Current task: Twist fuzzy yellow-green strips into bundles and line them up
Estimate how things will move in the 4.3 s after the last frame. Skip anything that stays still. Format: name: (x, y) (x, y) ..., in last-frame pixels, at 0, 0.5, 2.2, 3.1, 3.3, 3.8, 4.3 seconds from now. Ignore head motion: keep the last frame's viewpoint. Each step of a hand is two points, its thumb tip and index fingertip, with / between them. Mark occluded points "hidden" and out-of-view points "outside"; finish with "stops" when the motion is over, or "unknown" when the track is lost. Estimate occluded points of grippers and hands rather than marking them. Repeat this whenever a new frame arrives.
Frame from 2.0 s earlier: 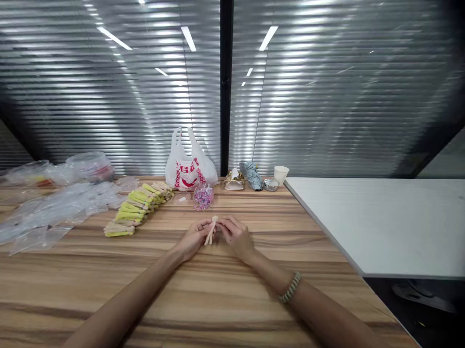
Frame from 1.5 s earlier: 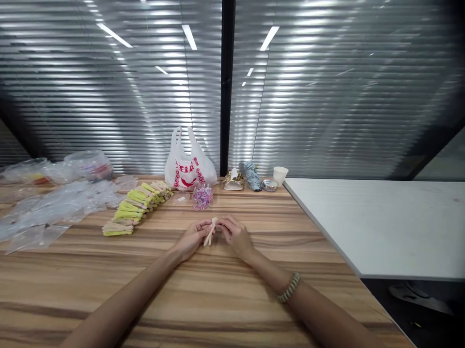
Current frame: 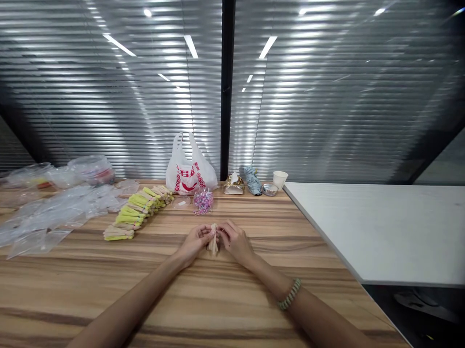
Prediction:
yellow-green fuzzy strip bundle: hidden hidden (364, 222) (349, 220) (347, 219) (221, 212) (211, 227)
left hand: (217, 233)/(217, 233) (218, 232)/(215, 231) (145, 212)/(146, 212) (159, 209)/(160, 210) (164, 210)/(166, 212) (203, 223)/(205, 216) (211, 227)/(213, 227)

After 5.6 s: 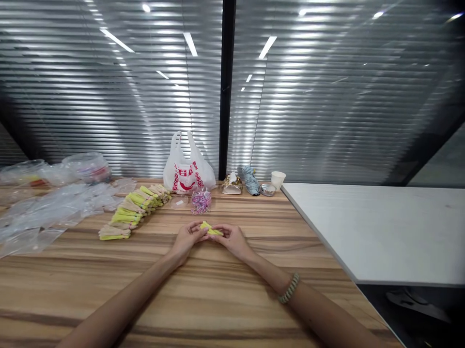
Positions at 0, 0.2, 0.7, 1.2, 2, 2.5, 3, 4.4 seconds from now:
yellow-green fuzzy strip bundle: (211, 230) (213, 229) (211, 231) (210, 234) (215, 229) (215, 229) (215, 227) (220, 226)
left hand: (210, 230)/(206, 223) (208, 228)/(206, 222) (208, 227)/(206, 227) (210, 231)/(208, 232) (194, 222)/(197, 215) unknown
right hand: (212, 237)/(211, 230) (214, 233)/(211, 229) (215, 233)/(211, 228) (212, 236)/(207, 241) (216, 231)/(211, 228) (216, 230)/(212, 230) (218, 230)/(213, 229) (219, 227)/(218, 218)

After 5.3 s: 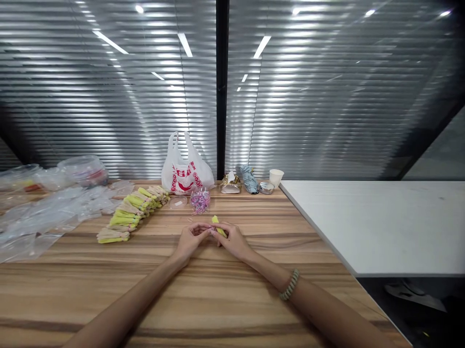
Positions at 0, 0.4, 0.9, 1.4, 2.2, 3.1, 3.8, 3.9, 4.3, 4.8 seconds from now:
left hand: (212, 230)/(210, 227) (213, 230)/(212, 228) (214, 231)/(213, 230) (212, 229)/(213, 228) (211, 228)/(209, 229) (213, 230)/(213, 233) (214, 232)/(215, 234) (214, 232)/(215, 233) (217, 231)/(216, 237) (215, 235)/(220, 235)

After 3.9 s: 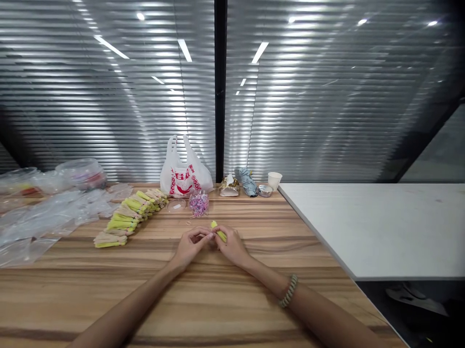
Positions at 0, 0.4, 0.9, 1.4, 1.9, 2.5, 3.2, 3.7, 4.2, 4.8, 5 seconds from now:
yellow-green fuzzy strip bundle: (219, 231) (221, 228) (221, 228) (215, 229) (215, 223) (211, 228) (206, 235) (207, 233) (210, 232) (214, 227) (214, 225)
left hand: (213, 235)/(213, 236) (216, 235)/(215, 241) (214, 239)/(218, 239) (215, 242)/(219, 241) (209, 233)/(211, 228) (207, 233)/(209, 226) (209, 234)/(210, 233) (211, 237)/(207, 243) (212, 237)/(210, 244) (213, 233)/(216, 238) (213, 235)/(214, 241)
right hand: (215, 234)/(210, 233) (217, 230)/(214, 232) (216, 229)/(213, 232) (214, 234)/(209, 233) (218, 228)/(212, 227) (213, 232)/(208, 224) (213, 239)/(204, 236) (214, 237)/(210, 234) (216, 235)/(212, 232) (219, 228)/(215, 236) (218, 227)/(215, 237)

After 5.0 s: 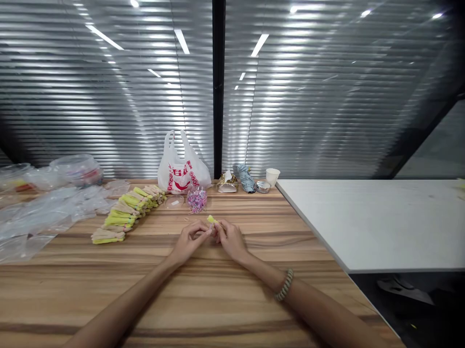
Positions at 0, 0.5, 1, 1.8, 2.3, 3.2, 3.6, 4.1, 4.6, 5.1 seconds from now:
yellow-green fuzzy strip bundle: (213, 222) (213, 223) (206, 236) (207, 234) (209, 229) stops
left hand: (212, 232)/(213, 238) (208, 225)/(210, 232) (207, 231)/(206, 235) (208, 230)/(208, 234) (211, 235)/(211, 231) (210, 233)/(210, 231) (211, 235)/(210, 229) (208, 228)/(210, 232) (211, 233)/(207, 233) (211, 233)/(209, 229)
right hand: (217, 224)/(215, 234) (218, 224)/(214, 231) (212, 237)/(208, 238) (216, 236)/(213, 236) (216, 233)/(216, 235) (214, 234)/(214, 234) stops

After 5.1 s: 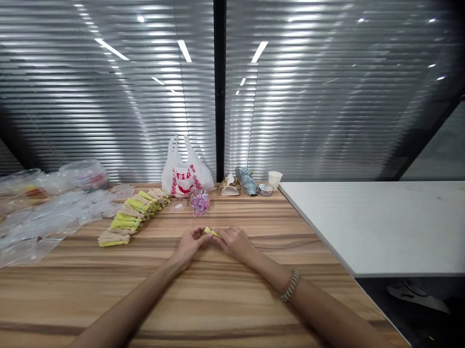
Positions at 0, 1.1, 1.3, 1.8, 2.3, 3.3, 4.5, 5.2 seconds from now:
left hand: (214, 235)/(211, 232) (207, 227)/(208, 233) (210, 231)/(208, 231) (211, 233)/(209, 232) (208, 229)/(206, 231) (210, 232)/(212, 231) (212, 234)/(212, 230) (213, 235)/(212, 238)

